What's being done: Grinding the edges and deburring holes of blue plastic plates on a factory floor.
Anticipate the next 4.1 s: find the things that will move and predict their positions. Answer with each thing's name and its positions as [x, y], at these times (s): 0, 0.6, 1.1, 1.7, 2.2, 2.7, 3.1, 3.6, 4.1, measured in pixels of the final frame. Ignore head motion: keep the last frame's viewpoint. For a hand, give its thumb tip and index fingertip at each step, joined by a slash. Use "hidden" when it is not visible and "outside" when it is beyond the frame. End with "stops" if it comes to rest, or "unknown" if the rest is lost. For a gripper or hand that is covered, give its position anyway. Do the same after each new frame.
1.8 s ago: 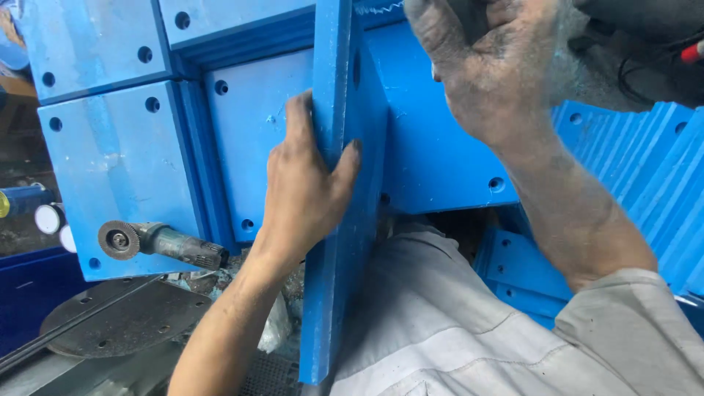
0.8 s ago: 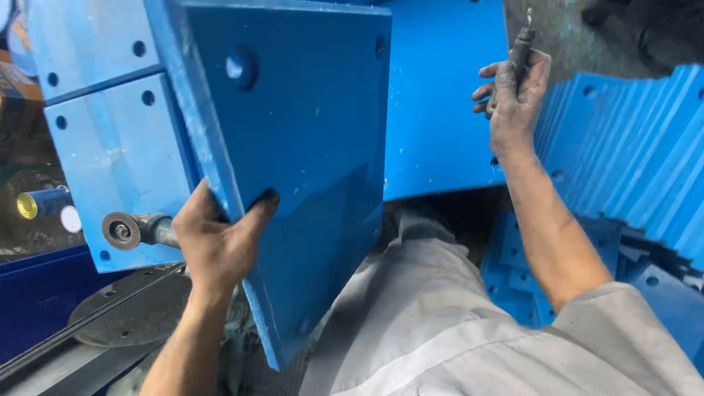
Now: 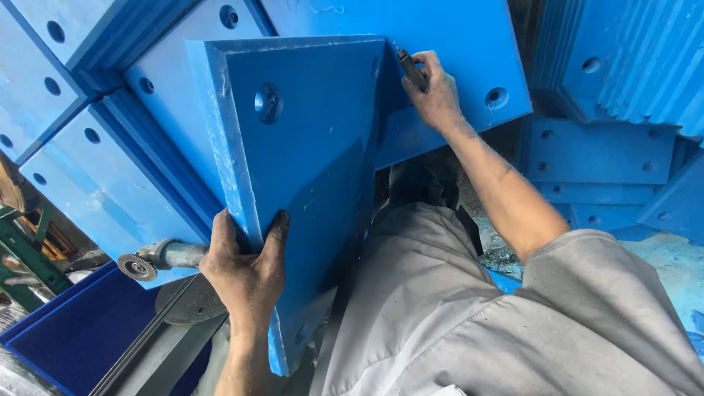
blue plastic plate with corner holes: [299, 171] [302, 168] [306, 168] [306, 181] [296, 207] [287, 191] [288, 187] [290, 185] [282, 221]
dark handheld deburring tool: [414, 72] [409, 69] [408, 69] [376, 81] [182, 149] [334, 100] [319, 112] [326, 76] [266, 98]
left hand: [278, 217]/[254, 218] [279, 220]/[257, 219] [286, 223]/[263, 219] [296, 225]/[269, 219] [298, 230]/[265, 219] [284, 228]/[248, 216] [287, 229]/[251, 215] [292, 228]/[259, 226] [301, 312]/[262, 273]
right hand: [405, 79]/[414, 59] [401, 75]/[407, 59] [400, 75]/[403, 60] [368, 89]/[370, 69] [219, 198]/[204, 147] [324, 114]/[328, 89] [310, 130]/[312, 102] [293, 111]/[305, 51] [252, 130]/[239, 90]

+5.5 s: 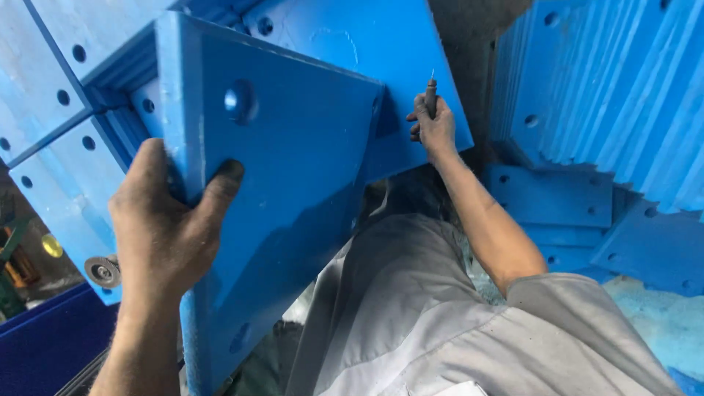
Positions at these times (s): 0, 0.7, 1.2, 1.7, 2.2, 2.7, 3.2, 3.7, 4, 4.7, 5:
blue plastic plate with corner holes: [269, 181] [288, 144] [287, 147] [287, 145] [283, 147] [284, 144] [295, 151] [286, 186] [278, 237] [272, 231] [266, 222]
dark handheld deburring tool: [429, 101] [395, 100] [394, 96] [394, 96] [393, 95] [387, 96] [379, 92] [343, 105] [230, 133] [291, 89] [310, 102]
left hand: [234, 176]/[204, 182] [244, 171]/[211, 167] [245, 171]/[212, 165] [248, 168]/[214, 160] [244, 174]/[210, 169] [250, 172]/[212, 163] [262, 167]/[227, 171] [272, 178]/[233, 174] [271, 188]/[232, 172] outside/[240, 309] [314, 302]/[280, 302]
right hand: [414, 99]/[414, 103] [389, 103]/[394, 93] [390, 99]/[392, 92] [388, 99]/[391, 92] [389, 97]/[390, 93] [385, 100]/[387, 93] [377, 96]/[377, 87] [337, 110]/[335, 98] [238, 151]/[218, 104] [259, 122]/[269, 78] [284, 109]/[293, 92]

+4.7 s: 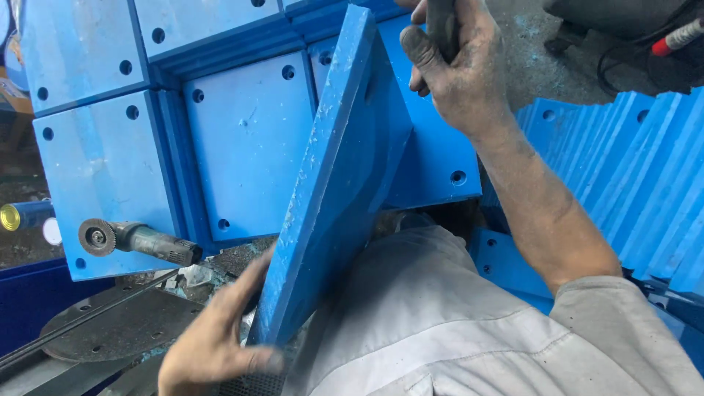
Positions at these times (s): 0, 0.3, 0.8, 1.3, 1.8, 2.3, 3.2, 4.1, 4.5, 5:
blue plastic plate with corner holes: [336, 176] [312, 183] [355, 173] [409, 128] [408, 135] [417, 126] [393, 144] [399, 146] [396, 151] [390, 136]
dark handheld deburring tool: [440, 27] [393, 86] [420, 135] [462, 135] [453, 113] [453, 112] [445, 54] [437, 80] [453, 38] [488, 17]
left hand: [280, 359]/[279, 245] [323, 282]/[290, 274] [329, 221]/[301, 200] [396, 125]/[374, 125] [384, 130]/[361, 126] [397, 130]/[373, 125] [394, 132]/[368, 123] [400, 121]/[373, 113] [399, 126]/[370, 116] [401, 126]/[372, 116]
right hand: [410, 43]/[418, 21] [372, 83]/[381, 74] [404, 134]/[411, 127] [460, 132]/[453, 138] [450, 113]/[452, 112] [450, 114]/[450, 110] [435, 63]/[430, 52] [432, 81]/[432, 77] [416, 57]/[430, 47] [458, 19]/[458, 27]

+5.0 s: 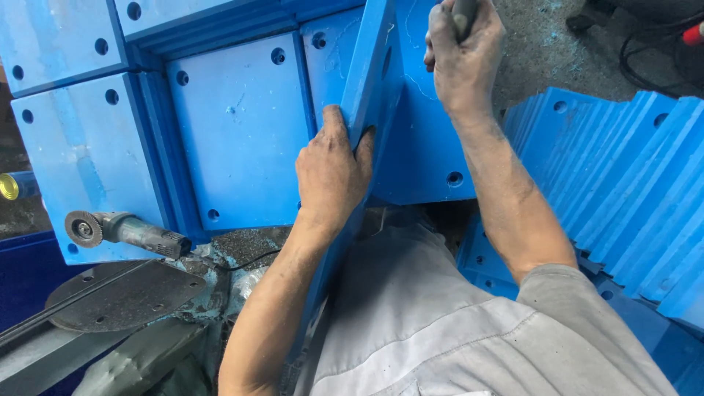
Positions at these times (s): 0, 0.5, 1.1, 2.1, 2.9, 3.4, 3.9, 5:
blue plastic plate with corner holes: [357, 143] [359, 148] [355, 148] [356, 154] [136, 271] [231, 197] [294, 161] [350, 163]
dark handheld deburring tool: [462, 18] [417, 40] [417, 40] [400, 78] [422, 80] [207, 155] [318, 100] [318, 100]
left hand: [370, 133]/[338, 120] [367, 143]/[337, 120] [368, 151]/[337, 121] [342, 126]/[334, 112] [263, 330]/[243, 296] [278, 271]/[279, 263] [318, 241]/[322, 235] unknown
right hand: [433, 15]/[436, 20] [400, 49]/[408, 33] [399, 49]/[406, 23] [390, 84]/[396, 66] [316, 138]/[320, 104] [185, 186]/[188, 170] [252, 231]/[244, 219] [364, 271]/[366, 254]

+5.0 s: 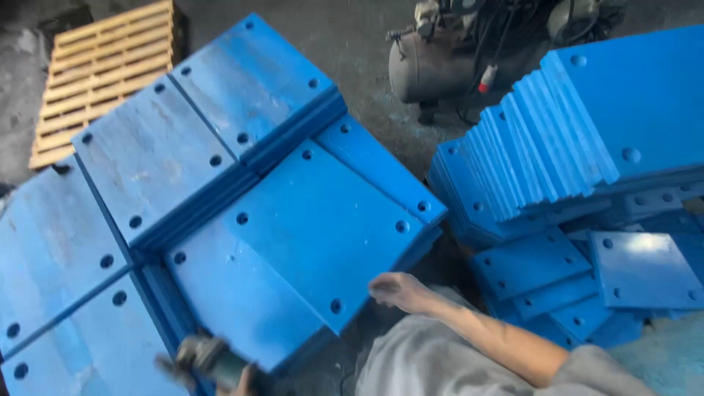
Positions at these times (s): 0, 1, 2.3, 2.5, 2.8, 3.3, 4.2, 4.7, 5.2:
blue plastic plate with corner holes: [324, 229] [332, 229] [394, 166] [404, 156] stops
angle grinder: hidden [533, 232] [505, 216] [512, 218] [511, 225] [506, 238] [504, 242] [492, 242] [481, 250]
right hand: [376, 300]/[373, 295] [532, 236]/[522, 237] [504, 222]/[499, 228] [507, 224]/[502, 229] [509, 231]/[505, 234] [504, 240]/[496, 244] [501, 242]/[495, 243] [488, 243]/[482, 247] [477, 253]/[474, 246]

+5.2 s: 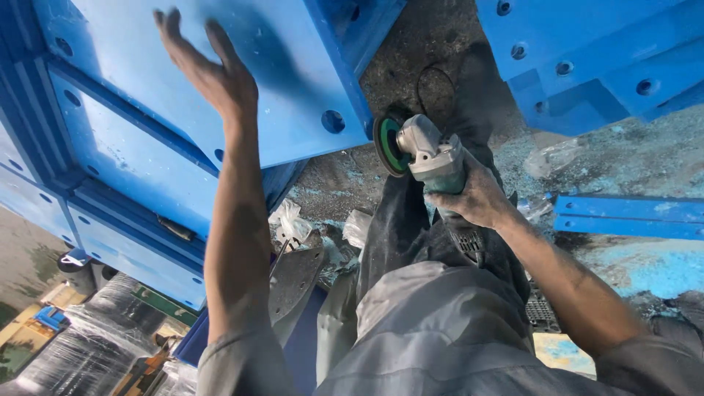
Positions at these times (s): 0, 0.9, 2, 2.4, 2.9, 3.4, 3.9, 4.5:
blue plastic plate with corner holes: [209, 49] [209, 49] [213, 13] [212, 7] [217, 1] outside outside outside
angle grinder: [440, 176] [415, 115] [409, 76] [415, 92] [409, 68] [393, 43] outside [400, 53]
left hand: [214, 31]/[176, 15] [193, 6]/outside [219, 11]/[185, 8] [218, 8]/[185, 3] [221, 9]/[189, 6] [224, 15]/[191, 11] [229, 4]/[196, 1] [223, 3]/outside
right hand: [428, 198]/[436, 150] [403, 147]/[412, 96] [401, 111]/[405, 61] [407, 120]/[410, 74] [398, 94]/[401, 45] [384, 67]/[387, 20] outside [392, 73]/[389, 41]

